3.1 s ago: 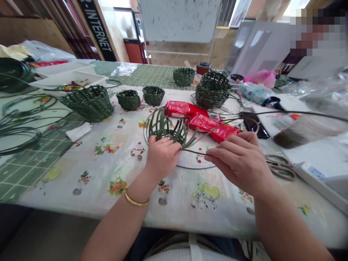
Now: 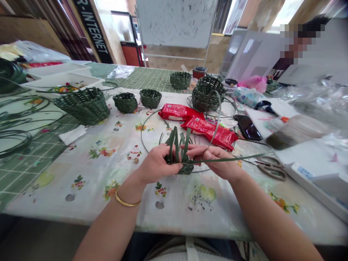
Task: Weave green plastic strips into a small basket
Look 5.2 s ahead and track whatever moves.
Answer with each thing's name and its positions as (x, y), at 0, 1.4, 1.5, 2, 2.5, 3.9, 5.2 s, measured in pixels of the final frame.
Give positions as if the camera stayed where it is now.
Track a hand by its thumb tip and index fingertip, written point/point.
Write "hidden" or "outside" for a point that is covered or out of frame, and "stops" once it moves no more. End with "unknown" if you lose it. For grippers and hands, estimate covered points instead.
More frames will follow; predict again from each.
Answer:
partly woven green basket: (180, 154) (183, 153) (182, 153) (180, 152) (178, 150) (174, 146) (181, 151)
long green plastic strip: (215, 159) (212, 139) (212, 138) (210, 138) (210, 145) (213, 127) (223, 127)
left hand: (180, 165)/(178, 164) (182, 156)/(177, 155) (181, 155)/(177, 154) (181, 155)/(178, 154) (181, 157)/(180, 156) (182, 152)/(178, 158) (183, 175)/(178, 139)
right hand: (204, 153)/(190, 155) (199, 146)/(207, 142) (197, 146)/(207, 143) (197, 146)/(205, 143) (202, 148)/(204, 134) (186, 160)/(187, 155) (184, 169)/(190, 143)

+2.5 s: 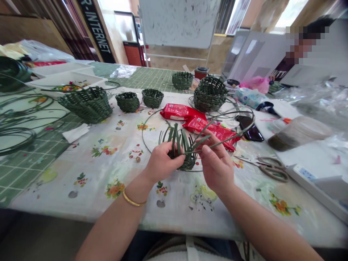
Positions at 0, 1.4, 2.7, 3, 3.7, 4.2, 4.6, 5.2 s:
long green plastic strip: (212, 145) (215, 127) (225, 127) (225, 127) (218, 122) (220, 121) (219, 121) (216, 122)
left hand: (182, 156)/(181, 155) (184, 152)/(180, 157) (185, 174)/(180, 138) (183, 174)/(177, 145) (188, 168)/(182, 139) (192, 165)/(179, 143) (191, 162)/(180, 143) (191, 158)/(175, 148)
right hand: (204, 148)/(206, 133) (188, 159)/(189, 155) (186, 168)/(192, 142) (186, 168)/(191, 148) (187, 164)/(192, 147) (185, 166)/(188, 149) (187, 164)/(188, 148) (181, 169)/(187, 153)

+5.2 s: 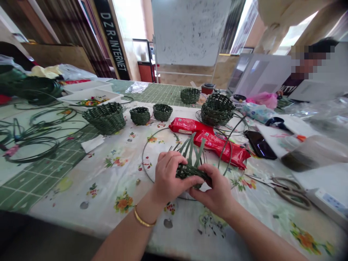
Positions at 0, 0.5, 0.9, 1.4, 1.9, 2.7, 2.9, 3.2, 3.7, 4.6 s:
partly woven green basket: (191, 167) (190, 169) (190, 165) (196, 164) (197, 165) (191, 169) (193, 168) (196, 167) (193, 166) (189, 147)
long green plastic strip: (226, 141) (224, 149) (231, 152) (235, 150) (233, 151) (232, 152) (230, 151) (228, 150) (232, 145) (241, 155)
left hand: (202, 176)/(187, 165) (201, 175)/(185, 173) (161, 161)/(175, 156) (198, 183)/(191, 154) (199, 180)/(191, 160) (184, 183)/(186, 159) (184, 181)/(184, 164) (185, 178)/(184, 167) (190, 176)/(186, 163) (190, 173)/(190, 172)
right hand: (191, 186)/(197, 170) (188, 189)/(195, 182) (192, 184)/(201, 170) (197, 181)/(205, 164) (200, 182)/(208, 167) (196, 186)/(203, 173) (196, 184)/(204, 172) (197, 183)/(206, 177) (196, 183)/(198, 175) (203, 173)/(199, 162)

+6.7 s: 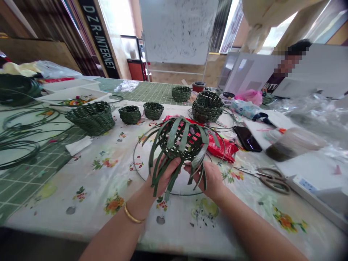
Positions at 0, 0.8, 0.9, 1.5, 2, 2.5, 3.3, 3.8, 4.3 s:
partly woven green basket: (181, 144) (186, 146) (187, 147) (177, 140) (178, 142) (174, 141) (182, 147) (179, 143) (179, 149)
long green plastic strip: (217, 141) (222, 147) (222, 147) (211, 162) (214, 155) (183, 187) (226, 145) (225, 152) (182, 185)
left hand: (183, 158)/(179, 160) (183, 156)/(178, 167) (183, 157)/(178, 168) (176, 152)/(176, 158) (177, 153)/(178, 160) (170, 150)/(171, 158) (177, 153)/(174, 161) (171, 150)/(171, 157) (173, 157)/(172, 161)
right hand: (189, 167)/(188, 168) (186, 168)/(186, 172) (187, 169)/(186, 172) (181, 178)/(184, 186) (191, 158)/(189, 162) (181, 174)/(173, 166) (201, 151)/(199, 153) (206, 150)/(205, 152) (187, 180)/(189, 183)

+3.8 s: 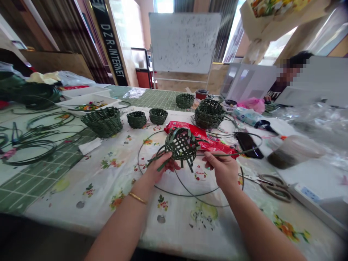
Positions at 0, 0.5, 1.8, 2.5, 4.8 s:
partly woven green basket: (181, 146) (181, 153) (184, 165) (186, 176) (201, 162)
long green plastic strip: (223, 155) (183, 187) (218, 145) (216, 145) (248, 148)
left hand: (173, 153)/(173, 159) (175, 159)/(174, 164) (187, 176)/(183, 148) (191, 188)/(187, 160) unknown
right hand: (206, 153)/(205, 155) (187, 180)/(189, 183) (195, 170)/(192, 173) (191, 188)/(194, 170) (216, 176)/(218, 164)

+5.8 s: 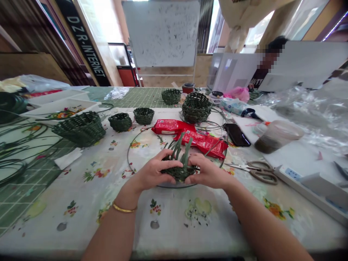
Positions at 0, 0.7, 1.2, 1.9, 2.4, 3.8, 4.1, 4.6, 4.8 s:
partly woven green basket: (179, 163) (178, 156) (175, 153) (149, 139) (153, 142) (158, 150) (159, 153) (167, 150) (172, 151)
long green plastic strip: (223, 134) (225, 142) (223, 142) (201, 152) (218, 153) hidden hidden (198, 147) (200, 143)
left hand: (177, 181)/(183, 166) (176, 171)/(184, 161) (177, 169)/(183, 157) (162, 153)/(157, 152) (166, 153)/(162, 154) (157, 148)/(150, 150) (157, 148)/(150, 150) (179, 164)/(172, 165) (180, 163)/(175, 162)
right hand: (185, 181)/(187, 172) (187, 169)/(191, 167) (183, 167)/(188, 164) (212, 145)/(216, 148) (250, 150)/(254, 127) unknown

